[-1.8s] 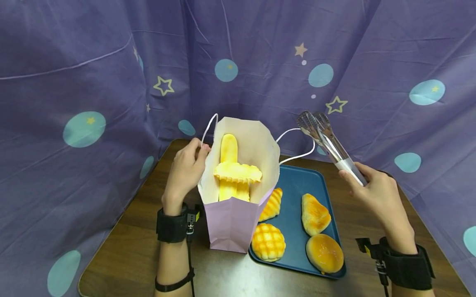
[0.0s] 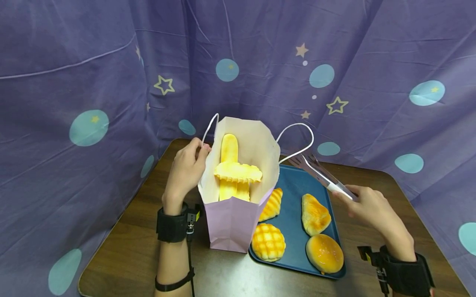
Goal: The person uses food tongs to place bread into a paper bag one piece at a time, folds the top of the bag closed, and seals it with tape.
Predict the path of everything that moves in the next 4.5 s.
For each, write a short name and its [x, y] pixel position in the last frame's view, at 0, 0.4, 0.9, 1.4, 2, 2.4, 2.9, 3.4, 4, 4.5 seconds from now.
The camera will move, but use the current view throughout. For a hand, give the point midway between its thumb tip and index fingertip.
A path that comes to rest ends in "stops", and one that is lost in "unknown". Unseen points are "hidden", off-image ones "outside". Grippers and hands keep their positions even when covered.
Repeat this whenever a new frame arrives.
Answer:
metal food tongs: [322, 176] [320, 182] [315, 190] [311, 198] [306, 201] [303, 203] [300, 203] [300, 204] [301, 204] [306, 203]
right hand: [343, 191] [342, 198] [338, 207] [335, 214] [328, 220] [325, 224] [321, 226] [321, 228] [323, 228] [325, 225]

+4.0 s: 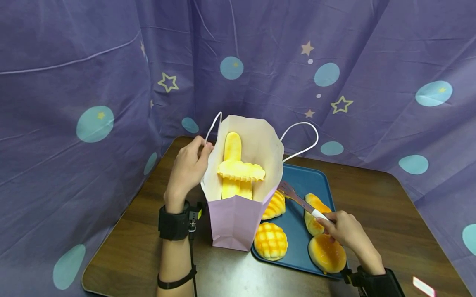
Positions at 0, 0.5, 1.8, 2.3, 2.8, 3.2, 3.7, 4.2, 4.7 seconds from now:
metal food tongs: [304, 204] [309, 202] [328, 184] [333, 178] [343, 169] [348, 164] [357, 155] [371, 142] [372, 135]
striped croissant: [274, 205] [277, 202] [291, 181] [296, 175] [303, 163] [306, 157] [315, 146] [322, 130] [320, 119]
right hand: [326, 227] [328, 225] [348, 205] [356, 199] [364, 194] [368, 190] [375, 185] [389, 170] [391, 163]

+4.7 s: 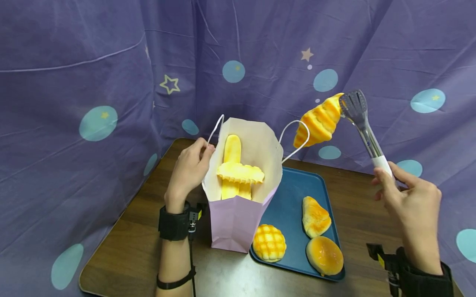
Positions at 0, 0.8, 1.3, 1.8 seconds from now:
metal food tongs: [370, 138] [381, 122] [380, 116] [377, 111]
striped croissant: [319, 122] [326, 102] [322, 96] [317, 91]
right hand: [387, 165] [397, 153] [395, 150] [392, 147]

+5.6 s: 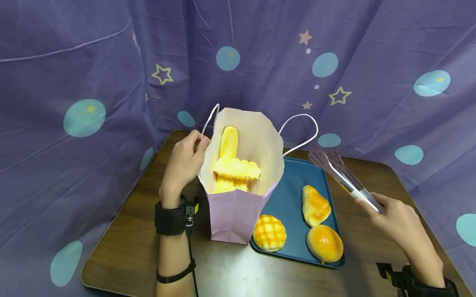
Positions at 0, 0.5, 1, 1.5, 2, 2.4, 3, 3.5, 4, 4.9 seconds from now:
metal food tongs: [346, 180] [337, 195] [332, 200] [330, 202] [329, 203] [330, 204] [330, 204] [332, 203] [333, 198] [340, 187]
triangular golden bread: [315, 205] [315, 205] [315, 205] [315, 205] [315, 205] [315, 205] [315, 205] [315, 205] [315, 199] [318, 185]
right hand: [371, 199] [362, 211] [354, 217] [353, 219] [351, 218] [352, 217] [351, 217] [353, 216] [355, 213] [362, 205]

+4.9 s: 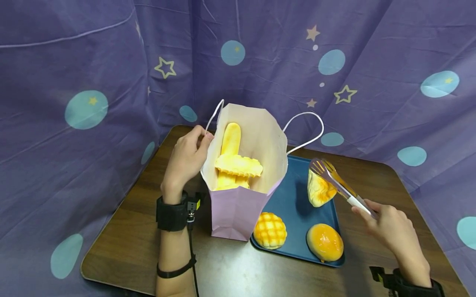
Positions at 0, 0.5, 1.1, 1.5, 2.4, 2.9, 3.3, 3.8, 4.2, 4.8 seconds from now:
metal food tongs: [343, 187] [347, 180] [354, 172] [359, 166] [373, 152] [375, 145] [366, 135] [334, 135] [316, 141] [301, 148]
triangular golden bread: [321, 185] [326, 175] [329, 166] [333, 158] [344, 142] [343, 131] [330, 122] [303, 124] [287, 130] [273, 138]
right hand: [365, 205] [372, 199] [378, 193] [385, 189] [400, 176] [402, 170] [385, 164] [358, 164] [341, 166] [328, 171]

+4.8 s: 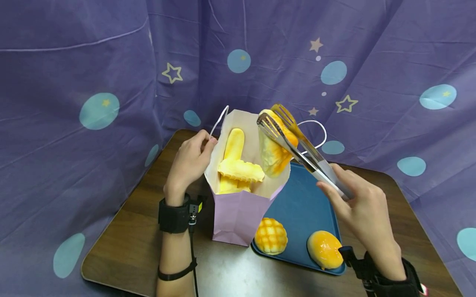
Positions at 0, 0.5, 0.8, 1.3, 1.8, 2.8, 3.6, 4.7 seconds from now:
metal food tongs: [304, 153] [298, 157] [295, 158] [296, 161] [313, 162] [349, 175] [363, 194] [323, 226]
triangular golden bread: [277, 144] [271, 149] [269, 151] [249, 183] stops
right hand: [330, 177] [322, 181] [320, 181] [320, 184] [337, 184] [373, 200] [385, 218] [346, 241]

